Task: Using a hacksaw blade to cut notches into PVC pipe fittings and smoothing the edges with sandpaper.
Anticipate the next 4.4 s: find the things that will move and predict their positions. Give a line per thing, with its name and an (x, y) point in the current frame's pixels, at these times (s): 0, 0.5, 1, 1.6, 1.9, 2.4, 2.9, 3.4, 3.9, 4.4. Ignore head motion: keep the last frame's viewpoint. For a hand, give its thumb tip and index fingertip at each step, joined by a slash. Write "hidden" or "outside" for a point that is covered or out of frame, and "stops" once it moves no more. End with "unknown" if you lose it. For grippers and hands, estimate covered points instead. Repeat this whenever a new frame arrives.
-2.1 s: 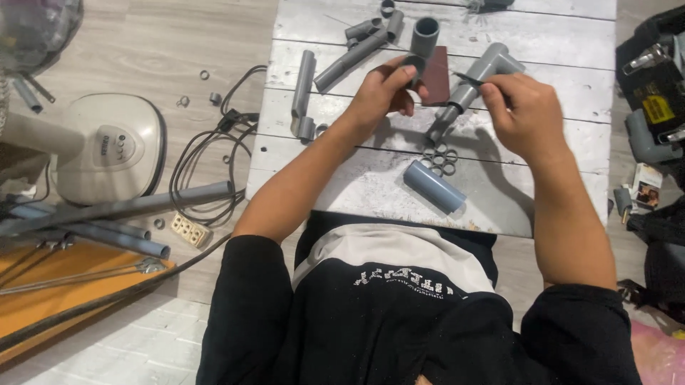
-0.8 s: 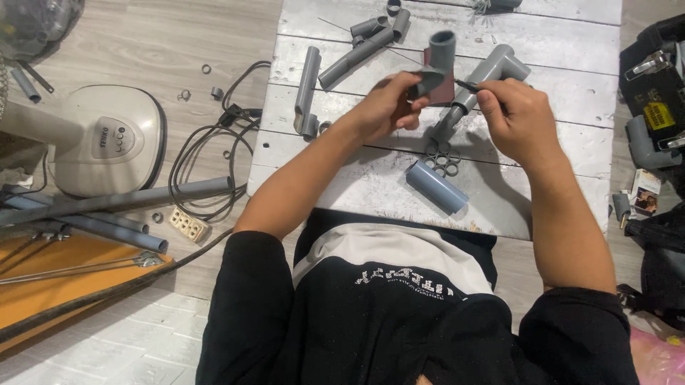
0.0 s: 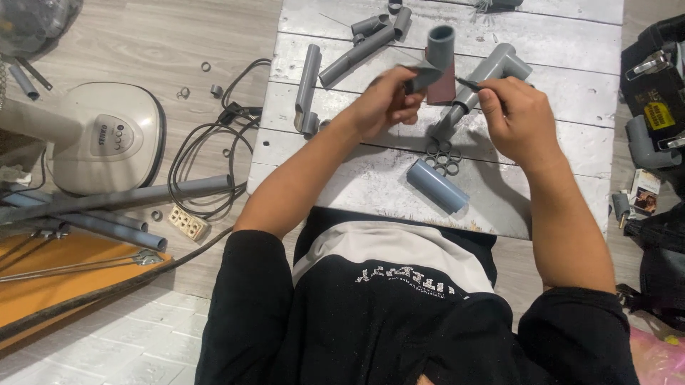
gray PVC elbow fitting with pipe: (438, 57) (442, 67) (423, 47) (430, 51) (433, 52) (423, 34) (435, 59) (420, 35) (420, 39) (426, 48)
left hand: (413, 71)/(427, 87) (417, 83)/(432, 94) (397, 57)/(436, 60) (405, 69)/(429, 75) (415, 74)/(434, 69) (412, 66)/(417, 40) (434, 91)/(425, 55) (417, 69)/(408, 34) (421, 74)/(408, 31) (425, 82)/(414, 36)

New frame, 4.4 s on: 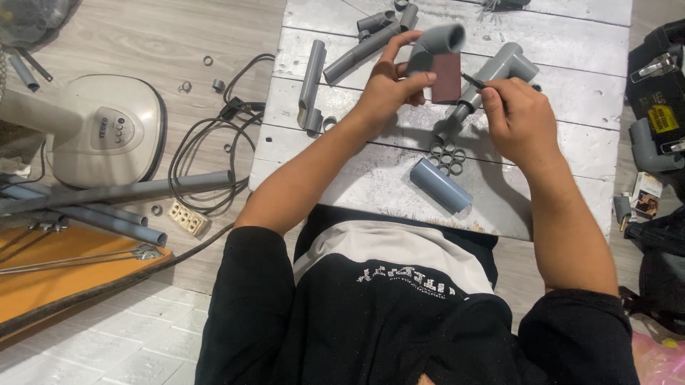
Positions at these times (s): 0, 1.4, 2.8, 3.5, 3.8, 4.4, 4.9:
gray PVC elbow fitting with pipe: (433, 46) (454, 60) (456, 58) (386, 32) (355, 18) (383, 25) (412, 19)
hacksaw blade with black taped handle: (444, 64) (442, 68) (442, 63) (420, 70) (388, 60) (402, 60) (425, 57)
left hand: (431, 81)/(421, 34) (437, 78)/(449, 91) (441, 82)/(454, 66) (382, 45)/(390, 56) (345, 45)/(350, 46) (373, 47)/(374, 54) (399, 41)/(396, 53)
right hand: (488, 90)/(482, 90) (483, 94)/(479, 92) (481, 95)/(475, 92) outside (594, 153)/(620, 137) (567, 145)/(587, 133) (554, 153)/(601, 148)

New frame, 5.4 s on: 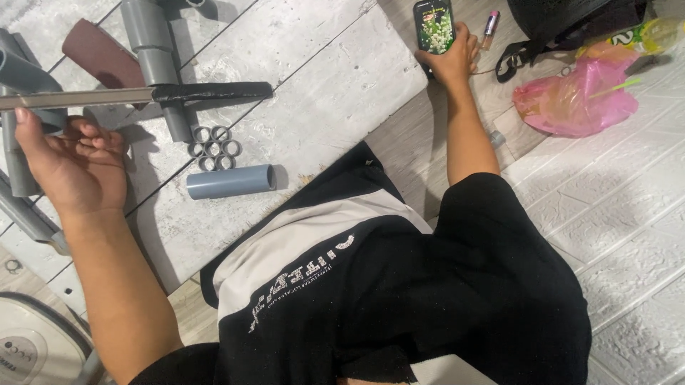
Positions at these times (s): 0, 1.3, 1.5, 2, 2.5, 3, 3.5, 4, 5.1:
gray PVC elbow fitting with pipe: (26, 75) (108, 28) (104, 24) (96, 28) (98, 27) (97, 24) stops
hacksaw blade with black taped handle: (107, 96) (172, 61) (169, 59) (162, 63) (163, 62) stops
left hand: (19, 120)/(66, 114) (91, 63)/(128, 66) (87, 61)/(126, 67) (77, 65)/(118, 71) (79, 64)/(117, 67) (74, 59)/(116, 72) (76, 59)/(115, 61) (74, 57)/(112, 59) (79, 59)/(113, 57)
right hand: (418, 54)/(458, 21) (502, 73)/(492, 66) (499, 77)/(490, 70) (474, 90)/(484, 73) (468, 90)/(476, 79) (467, 108)/(480, 75) (461, 103)/(477, 80) (463, 87)/(476, 78) (473, 94)/(477, 76)

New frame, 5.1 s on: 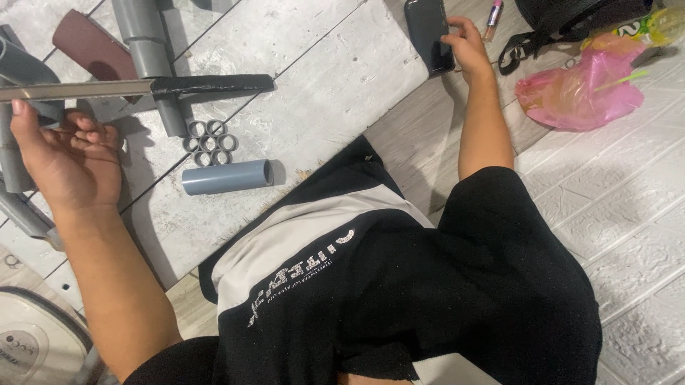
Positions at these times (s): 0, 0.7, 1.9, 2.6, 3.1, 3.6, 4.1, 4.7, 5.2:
gray PVC elbow fitting with pipe: (25, 67) (27, 68) (22, 69) (22, 69) (24, 67) (21, 66) (13, 67) (118, 86) (139, 96)
hacksaw blade with black taped handle: (106, 88) (108, 87) (106, 90) (105, 90) (106, 89) (105, 88) (104, 88) (201, 118) (222, 135)
left hand: (17, 115)/(55, 102) (15, 113)/(61, 104) (13, 115)/(64, 112) (12, 114)/(52, 102) (14, 113)/(62, 109) (14, 112)/(54, 100) (11, 109)/(48, 102) (118, 118)/(150, 109) (133, 123)/(182, 116)
right hand: (446, 40)/(447, 19) (445, 38)/(435, 24) (436, 39)/(428, 25) (437, 52)/(444, 6) (435, 39)/(432, 21) (440, 44)/(437, 17) (438, 48)/(449, 11) (491, 109)/(511, 102) (396, 117)/(385, 84)

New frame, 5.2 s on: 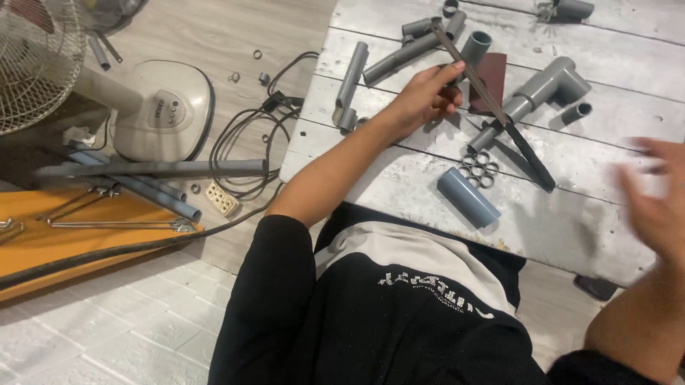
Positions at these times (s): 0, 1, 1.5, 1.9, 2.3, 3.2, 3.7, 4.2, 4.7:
gray PVC elbow fitting with pipe: (470, 55) (423, 48) (329, 49) (356, 32) (368, 20) (378, 31) (394, 40) (354, 32) (354, 29)
hacksaw blade with black taped handle: (493, 107) (460, 81) (387, 56) (403, 19) (399, 24) (399, 40) (392, 49) (401, 40) (392, 45)
left hand: (458, 66)/(468, 81) (417, 69)/(429, 77) (329, 58)/(331, 34) (361, 59)/(350, 26) (368, 55)/(363, 22) (387, 62)/(375, 16) (392, 70)/(391, 26) (370, 70)/(379, 18) (367, 63)/(357, 17)
right hand: (620, 167)/(638, 141) (509, 123)/(521, 110) (427, 77)/(425, 63) (458, 63)/(457, 48) (462, 51)/(454, 36) (453, 50)/(453, 39) (450, 57)/(441, 44) (454, 47)/(448, 35) (444, 60)/(438, 46)

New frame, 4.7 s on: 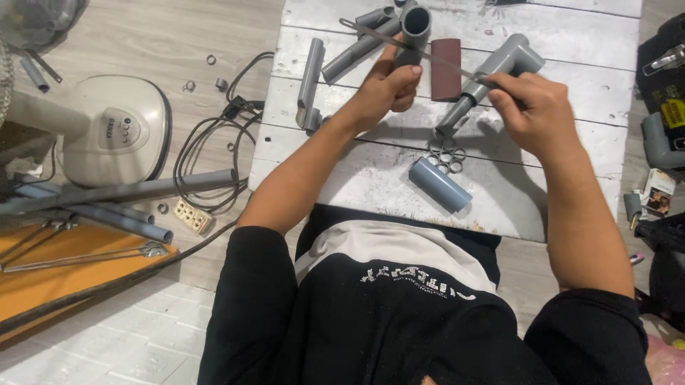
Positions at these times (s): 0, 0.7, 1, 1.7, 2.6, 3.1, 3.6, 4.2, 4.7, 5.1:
gray PVC elbow fitting with pipe: (413, 36) (433, 66) (427, 55) (443, 76) (450, 81) (450, 74) (442, 94) (414, 70) (428, 80) (429, 81)
hacksaw blade with black taped handle: (444, 63) (426, 75) (426, 68) (416, 74) (405, 74) (409, 79) (402, 106) (441, 92) (419, 93) (417, 96)
left hand: (416, 73)/(417, 27) (427, 101)/(434, 46) (430, 92)/(428, 32) (443, 109)/(452, 69) (445, 112)/(452, 70) (452, 108)/(458, 82) (450, 131)/(455, 98) (405, 119)/(432, 91) (422, 118)/(427, 109) (429, 121)/(439, 105)
right hand: (490, 91)/(487, 77) (478, 97)/(485, 99) (476, 101)/(486, 98) (465, 107)/(472, 99) (463, 104)/(478, 96) (466, 103)/(483, 93) (454, 112)/(479, 104) (493, 98)/(523, 101) (476, 105)/(502, 106) (472, 107)/(498, 107)

